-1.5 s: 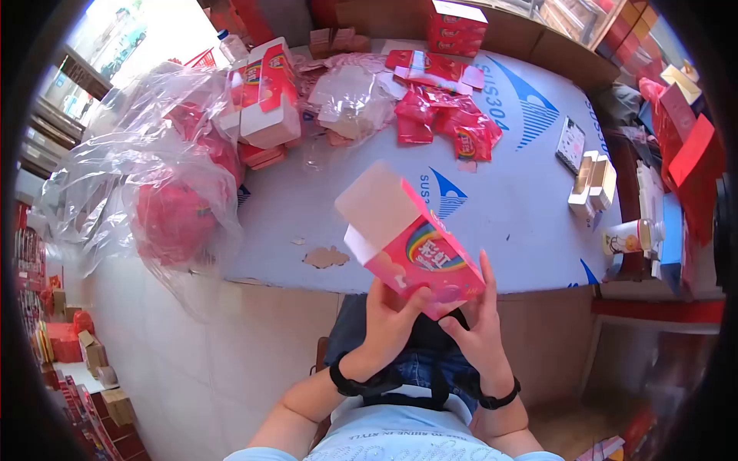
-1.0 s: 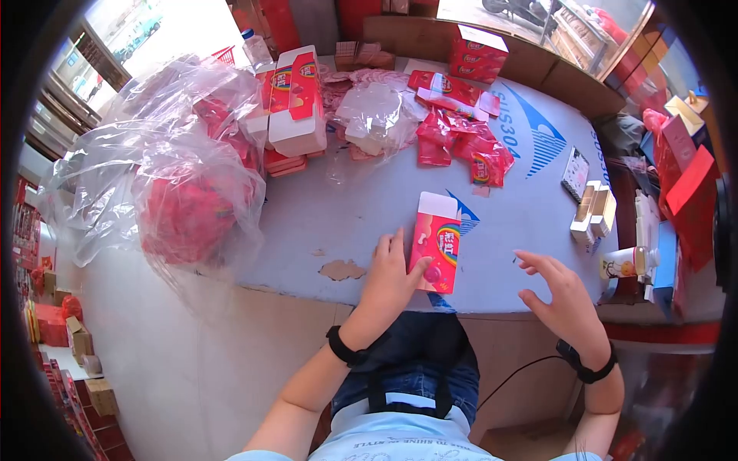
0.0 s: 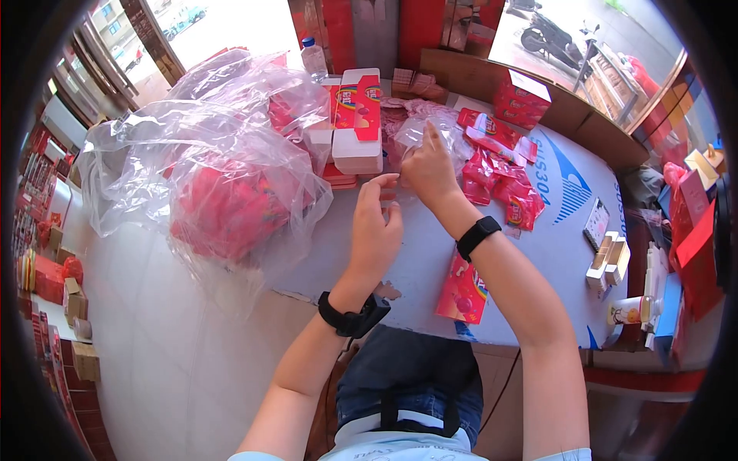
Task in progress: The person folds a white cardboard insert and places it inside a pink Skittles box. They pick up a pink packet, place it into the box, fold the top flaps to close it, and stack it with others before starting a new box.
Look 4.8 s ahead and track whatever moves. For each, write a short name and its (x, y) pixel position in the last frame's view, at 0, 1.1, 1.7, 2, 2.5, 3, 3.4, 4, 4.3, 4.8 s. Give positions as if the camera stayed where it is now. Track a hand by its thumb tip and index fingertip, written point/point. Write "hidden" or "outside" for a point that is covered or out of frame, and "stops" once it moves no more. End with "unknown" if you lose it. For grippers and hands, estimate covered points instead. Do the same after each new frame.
white cardboard insert: hidden (400, 169) (409, 274) (412, 234) (409, 237) (450, 282) (499, 318) (490, 326) (487, 333) (488, 342)
white cross-shaped cardboard insert: hidden (400, 168) (407, 273) (410, 233) stops
left hand: (392, 206)/(394, 178) (381, 203)/(382, 188) (394, 282)/(397, 270) (403, 255)/(384, 223) (391, 258)/(382, 236) (414, 314)/(408, 285) (465, 335)/(468, 303) (482, 326)/(477, 298) (487, 334)/(475, 293) (487, 360)/(491, 324)
right hand: (415, 164)/(420, 157) (424, 193)/(421, 177) (435, 267)/(441, 238) (436, 254)/(438, 215) (435, 250)/(438, 216) (462, 324)/(494, 254) (500, 356)/(542, 288) (482, 364)/(506, 302) (487, 351)/(505, 309) (497, 342)/(505, 329)

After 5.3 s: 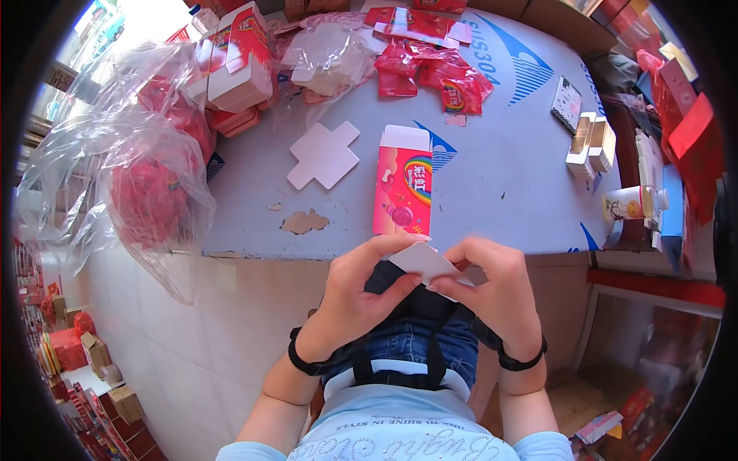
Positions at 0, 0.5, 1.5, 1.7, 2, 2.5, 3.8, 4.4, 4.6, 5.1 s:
white cardboard insert: (427, 264) (439, 243) (417, 263) (425, 264) (427, 271) (415, 256) (419, 269) (458, 247) (452, 258) (457, 264)
left hand: (418, 276)/(414, 240) (404, 259)/(378, 216) (416, 275)/(416, 252) (420, 275)/(412, 232) (424, 285)/(408, 227) (411, 263)/(384, 224) (424, 268)/(400, 212) (409, 270)/(387, 228) (409, 277)/(396, 245) (393, 277)/(388, 243)
right hand: (433, 286)/(446, 261) (445, 264)/(445, 250) (421, 287)/(438, 260) (421, 287)/(434, 253) (421, 298)/(426, 248) (427, 272)/(452, 245) (424, 284)/(435, 250) (471, 259)/(482, 241) (452, 274)/(477, 235) (453, 293)/(478, 252)

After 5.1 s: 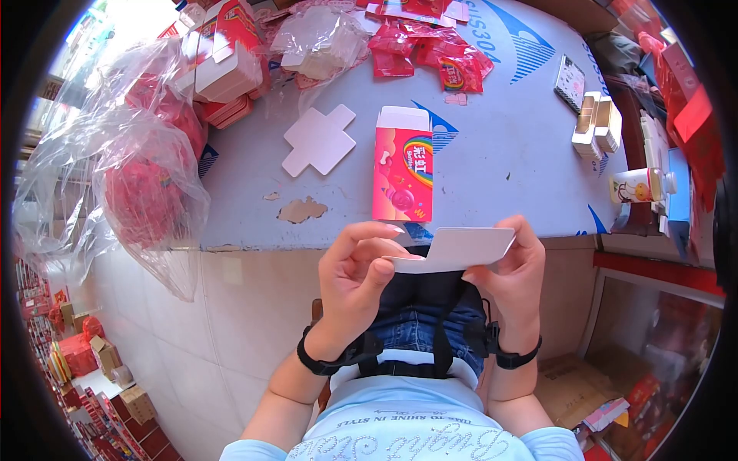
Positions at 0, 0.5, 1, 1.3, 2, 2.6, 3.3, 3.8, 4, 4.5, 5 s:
white cardboard insert: (461, 251) (455, 270) (459, 245) (445, 244) (439, 243) (433, 256) (489, 262) (482, 245) (475, 245) (471, 259) (471, 244)
left hand: (392, 267)/(387, 230) (406, 267)/(422, 230) (411, 259)/(393, 212) (430, 263)/(418, 224) (423, 257)/(395, 201) (435, 262)/(389, 187) (463, 293)/(462, 232) (443, 278)/(417, 197) (462, 293)/(435, 202) (439, 269)/(452, 225) (430, 256)/(441, 224)
right hand: (458, 281)/(484, 238) (457, 306)/(466, 240) (464, 266)/(482, 219) (442, 271)/(458, 220) (456, 263)/(476, 210) (443, 284)/(443, 229) (480, 305)/(487, 236) (467, 264)/(499, 221) (459, 260)/(482, 224) (457, 301)/(476, 238) (518, 237)/(487, 218)

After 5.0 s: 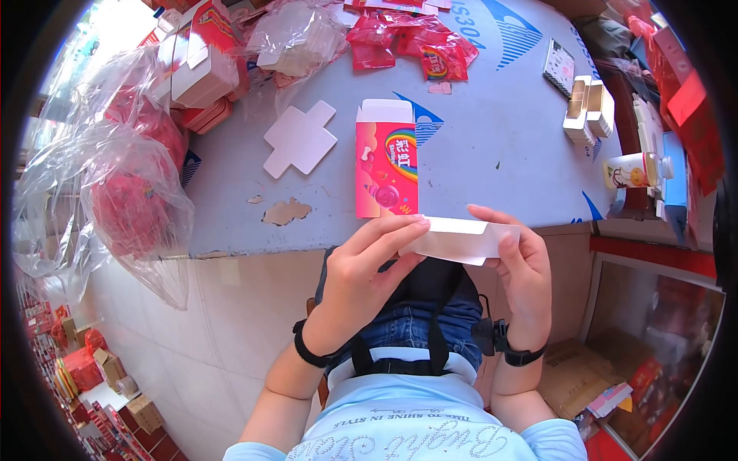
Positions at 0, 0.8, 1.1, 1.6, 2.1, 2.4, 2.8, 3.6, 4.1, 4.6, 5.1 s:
pink Skittles box: (386, 164) (390, 148) (421, 192) (439, 232) (434, 252) (414, 236) (410, 238) (411, 237) (401, 237) (390, 234) (404, 233)
white cardboard insert: (459, 241) (514, 197) (528, 192) (501, 239) (447, 265) hidden hidden hidden hidden hidden hidden
left hand: (417, 255)/(426, 222) (422, 184)/(358, 116) (397, 234)/(408, 147) (407, 271)/(428, 185) (438, 270)/(401, 227) (436, 251)/(385, 241) (435, 247)/(388, 243) (438, 253)/(390, 234) (432, 253)/(378, 229) (416, 244)/(369, 212) (432, 245)/(386, 237)
right hand: (509, 233)/(476, 212) (521, 222)/(527, 175) (535, 222)/(547, 172) (511, 275)/(522, 194) (520, 302)/(558, 289) (479, 302)/(476, 273) (460, 299)/(450, 252) (475, 301)/(450, 256) (501, 316)/(471, 279) (466, 329)/(446, 279) (447, 258)/(455, 249)

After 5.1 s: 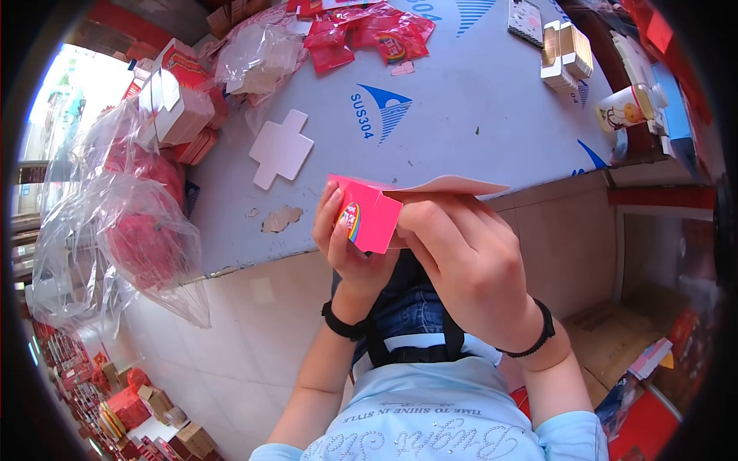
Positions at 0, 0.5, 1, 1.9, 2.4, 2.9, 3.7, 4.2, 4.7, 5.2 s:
pink Skittles box: (375, 214) (378, 212) (380, 208) (363, 222) (362, 227) (358, 229) (385, 230) (386, 223) (389, 223) (421, 233)
left hand: (412, 222)/(348, 220) (406, 220)/(361, 221) (403, 221)/(361, 218) (403, 234)/(329, 222) (408, 242)/(332, 214) (408, 240)/(332, 222) (416, 240)/(347, 216) (417, 241)/(353, 213) (419, 242)/(355, 214) (420, 259)/(368, 200)
right hand: (407, 230)/(404, 217) (420, 227)/(407, 193) (425, 219)/(411, 205) (428, 268)/(407, 226) (423, 289)/(403, 248) (408, 303)/(392, 262) (404, 284)/(397, 251) (403, 286)/(398, 251) (402, 299)/(395, 239) (442, 307)/(426, 264)

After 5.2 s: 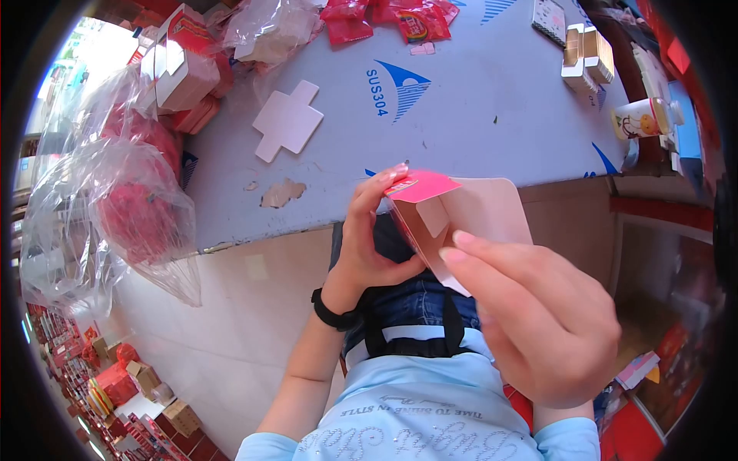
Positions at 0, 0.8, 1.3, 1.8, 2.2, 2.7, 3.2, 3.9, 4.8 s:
pink Skittles box: (436, 219) (440, 268) (416, 215) (381, 178) (364, 166) (363, 177) (343, 192) (373, 163) (332, 179)
white cardboard insert: (432, 219) (431, 260) (427, 227) (422, 190) (416, 159) (393, 177) (370, 218) (409, 153) (347, 194)
left hand: (431, 247)/(383, 179) (434, 283)/(417, 201) (402, 235)/(378, 154) (385, 198)/(355, 151) (369, 185)/(304, 137) (384, 202)/(304, 158) (376, 189)/(310, 165) (382, 199)/(332, 127) (351, 196)/(271, 148)
right hand: (465, 302)/(454, 254) (448, 301)/(470, 186) (441, 288)/(480, 151) (438, 244)/(400, 198) (477, 225)/(444, 166) (457, 250)/(421, 187) (411, 291)/(376, 238) (439, 209)/(427, 146) (432, 39)/(426, 1)

